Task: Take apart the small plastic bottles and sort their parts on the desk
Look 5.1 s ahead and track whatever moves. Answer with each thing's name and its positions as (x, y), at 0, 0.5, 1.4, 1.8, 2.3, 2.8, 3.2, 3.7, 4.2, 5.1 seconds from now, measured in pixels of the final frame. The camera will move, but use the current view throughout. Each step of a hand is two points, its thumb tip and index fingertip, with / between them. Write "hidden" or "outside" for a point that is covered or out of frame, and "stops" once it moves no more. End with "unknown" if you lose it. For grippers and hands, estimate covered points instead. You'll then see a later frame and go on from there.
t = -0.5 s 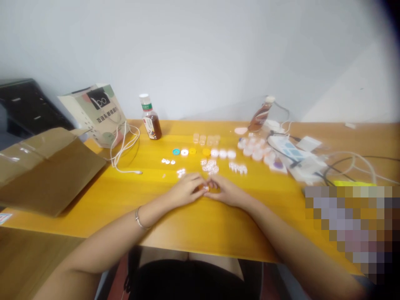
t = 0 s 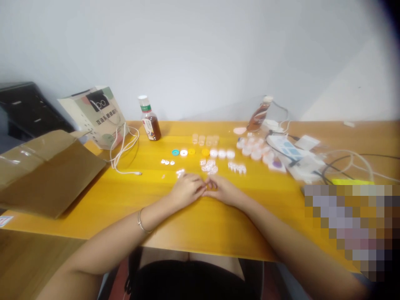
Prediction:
left hand: (206, 187)/(203, 188) (206, 186)/(205, 187) (182, 174)/(181, 175) (188, 178)/(188, 178) (204, 182)/(202, 182) (203, 182)/(200, 182) (204, 183)/(201, 183) (204, 182)/(200, 183) (203, 181)/(202, 181) (163, 176)/(164, 177)
right hand: (203, 193)/(208, 188) (203, 191)/(208, 187) (206, 187)/(207, 182) (206, 187)/(205, 178) (206, 187)/(206, 181) stops

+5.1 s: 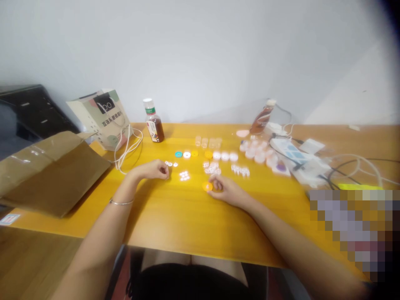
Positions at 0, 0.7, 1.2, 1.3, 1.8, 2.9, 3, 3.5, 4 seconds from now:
orange plastic cap: (208, 187) (208, 187) (209, 189) (209, 189) (180, 151) (172, 153) stops
small white disc: hidden hidden hidden hidden (208, 189) (198, 174) (191, 166) (183, 162) (183, 163)
left hand: (166, 178)/(167, 179) (200, 182)/(198, 177) (210, 196)/(212, 185) (211, 196)/(213, 186) (181, 158)/(180, 150) (173, 165)/(173, 160) (174, 165)/(174, 161) (176, 165)/(177, 163) (177, 164)/(179, 163)
right hand: (210, 191)/(211, 185) (210, 192)/(211, 185) (212, 195)/(212, 182) (214, 196)/(213, 183) (213, 196)/(214, 184) (199, 174)/(199, 175) (193, 168)/(192, 169) (185, 163)/(183, 163) (210, 159)/(203, 157)

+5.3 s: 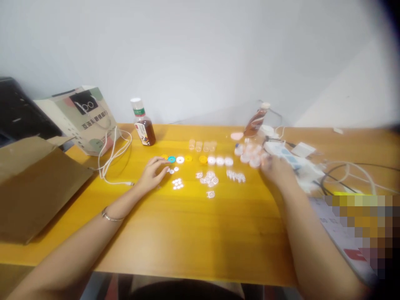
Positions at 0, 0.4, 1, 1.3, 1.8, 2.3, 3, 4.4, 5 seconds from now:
left hand: (168, 169)/(172, 164) (211, 223)/(217, 205) (206, 217)/(198, 207) (204, 214)/(195, 208) (200, 213)/(194, 207) (199, 212)/(195, 206) stops

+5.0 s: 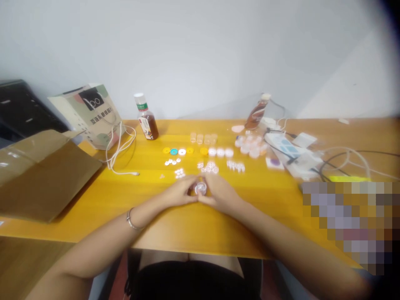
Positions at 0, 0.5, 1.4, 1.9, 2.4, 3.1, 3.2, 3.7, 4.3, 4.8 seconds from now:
clear plastic bottle body: (201, 189) (201, 189) (199, 188) (196, 184) (183, 133) (187, 136) stops
white plastic holder stem: hidden hidden hidden hidden (200, 189) (200, 187) (200, 187) (190, 166) (197, 178) (201, 184)
left hand: (198, 197)/(199, 191) (200, 199)/(199, 188) (205, 193)/(198, 186) (202, 190)/(199, 182) (184, 137)/(184, 131) (200, 170)/(201, 168) (202, 190)/(204, 186) (191, 173)/(192, 166) (199, 183)/(197, 175) (201, 188)/(205, 178)
right hand: (199, 192)/(198, 180) (198, 198)/(202, 188) (203, 198)/(204, 194) (200, 197)/(205, 193) (200, 197)/(201, 189) (199, 196)/(203, 190) (200, 196)/(201, 190) (201, 198)/(201, 191) (202, 180)/(200, 181) (203, 181)/(201, 185)

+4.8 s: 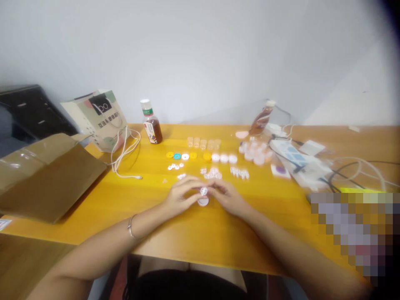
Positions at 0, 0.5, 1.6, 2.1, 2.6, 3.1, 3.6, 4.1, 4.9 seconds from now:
white plastic holder stem: (204, 191) (203, 190) (203, 191) (203, 187) (201, 187) (202, 188) (197, 179) (200, 179) (202, 183)
small translucent basket clip: hidden hidden hidden hidden (206, 185) (207, 185) (225, 165) (210, 170) hidden
left hand: (204, 195)/(207, 185) (201, 194)/(206, 186) (199, 192)/(203, 191) (201, 188)/(202, 188) (200, 191)/(203, 183) (201, 191)/(205, 184) (197, 186)/(199, 178) (199, 186)/(204, 176) (200, 188)/(206, 177)
right hand: (206, 188)/(203, 192) (206, 187)/(205, 191) (206, 192)/(199, 189) (206, 186)/(201, 186) (207, 187)/(205, 184) (207, 182)/(210, 187) (227, 164)/(228, 168) (211, 170)/(210, 172) (208, 183)/(205, 180)

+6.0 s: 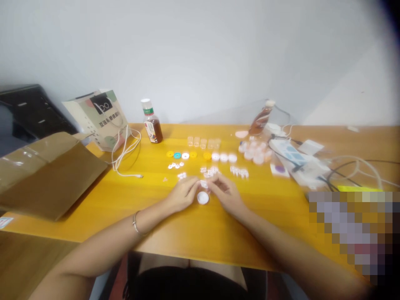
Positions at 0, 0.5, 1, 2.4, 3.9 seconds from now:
white plastic holder stem: (203, 183) (202, 181) (201, 185) (203, 180) (227, 166)
left hand: (200, 184)/(199, 191) (201, 181)/(198, 193) (201, 186)/(197, 197) (199, 179)/(198, 192) (202, 206)/(204, 196)
right hand: (207, 182)/(209, 188) (206, 188)/(204, 177) (205, 192)/(204, 185) (209, 181)/(207, 174) (225, 168)/(229, 171)

